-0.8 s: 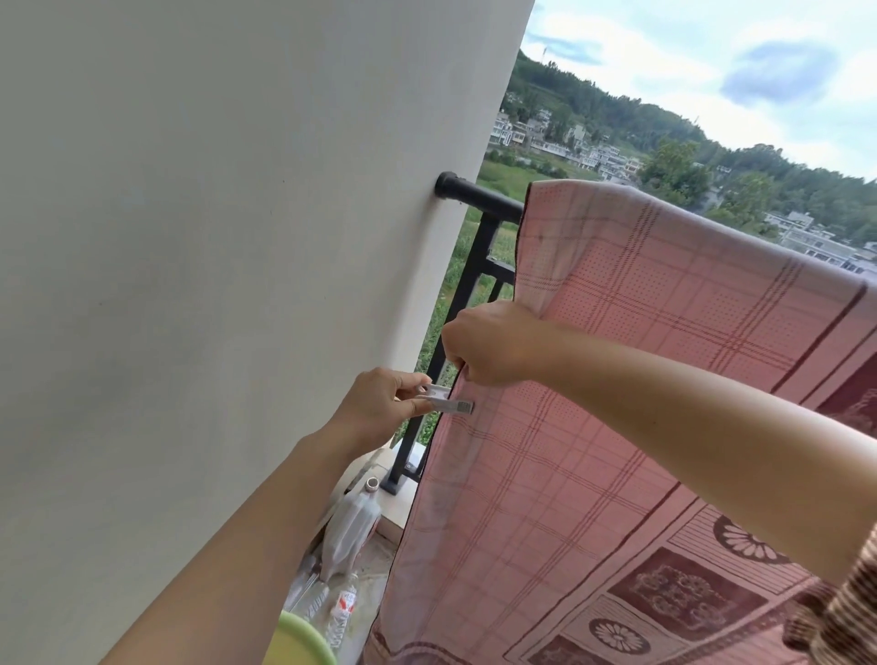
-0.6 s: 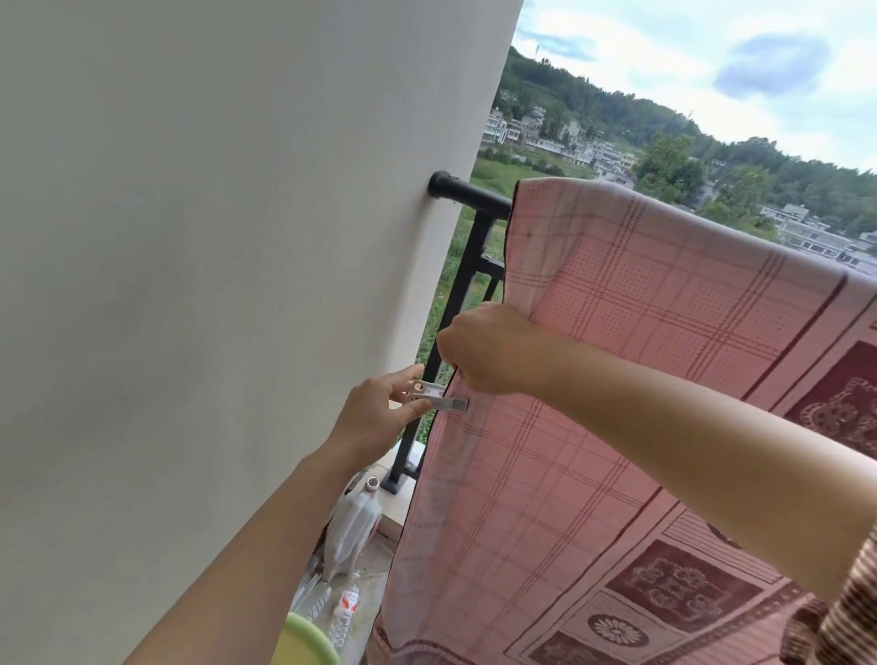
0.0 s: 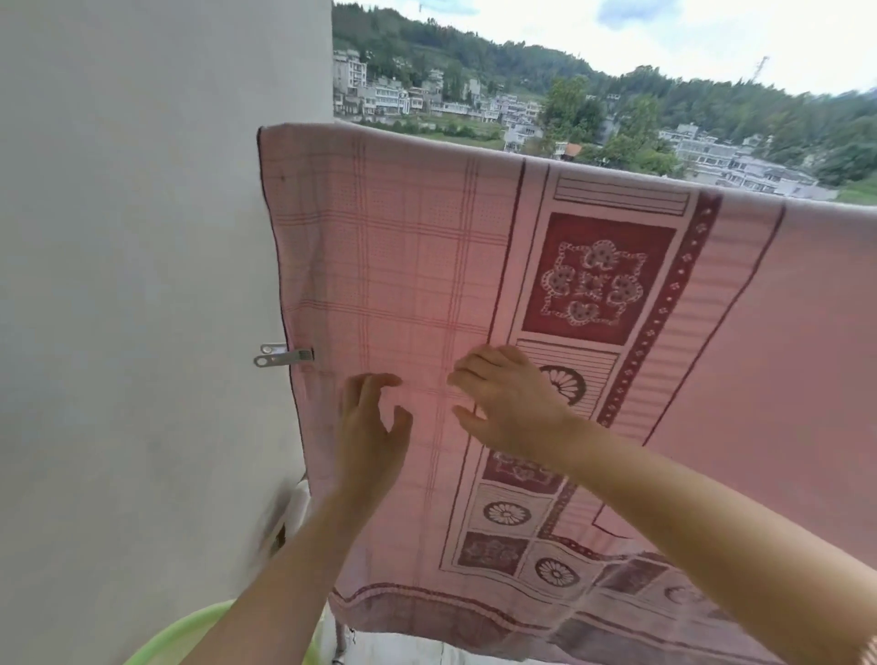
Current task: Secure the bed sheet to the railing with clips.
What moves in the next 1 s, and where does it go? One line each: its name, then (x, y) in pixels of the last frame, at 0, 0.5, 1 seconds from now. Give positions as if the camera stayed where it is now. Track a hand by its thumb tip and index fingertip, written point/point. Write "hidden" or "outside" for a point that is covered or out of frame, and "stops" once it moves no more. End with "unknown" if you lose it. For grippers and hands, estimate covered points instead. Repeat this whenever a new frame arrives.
left hand: (399, 409)/(399, 381) outside outside
right hand: (459, 416)/(460, 390) outside outside

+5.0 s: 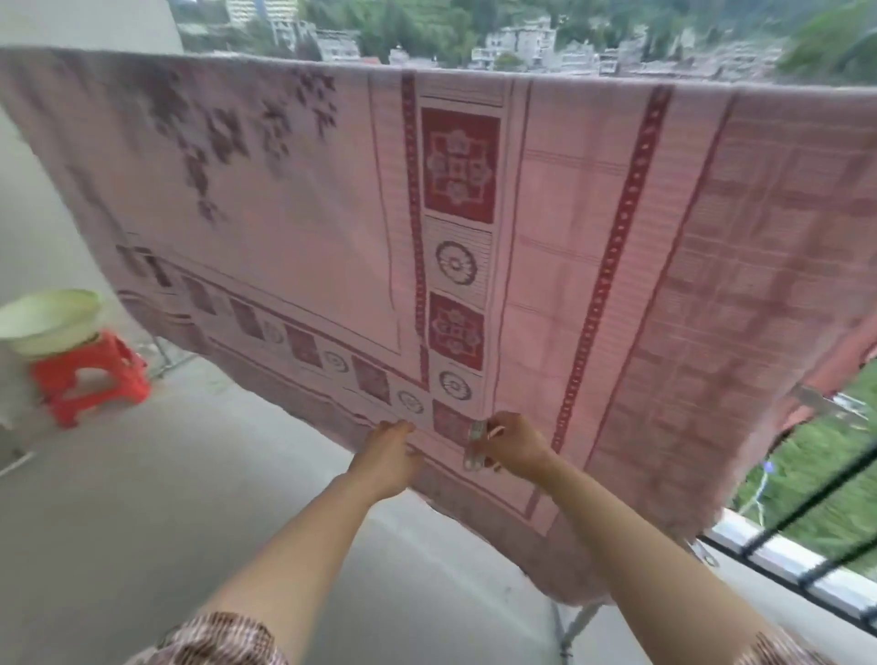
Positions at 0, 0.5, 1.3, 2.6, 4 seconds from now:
metal clothes clip: (476, 446) (213, 314) outside outside (40, 206)
left hand: (418, 453)/(413, 426) (156, 333)/(160, 323) outside outside (36, 209)/(41, 207)
right hand: (472, 453)/(482, 449) (208, 328)/(220, 318) outside (14, 183)/(13, 188) (38, 191)/(36, 191)

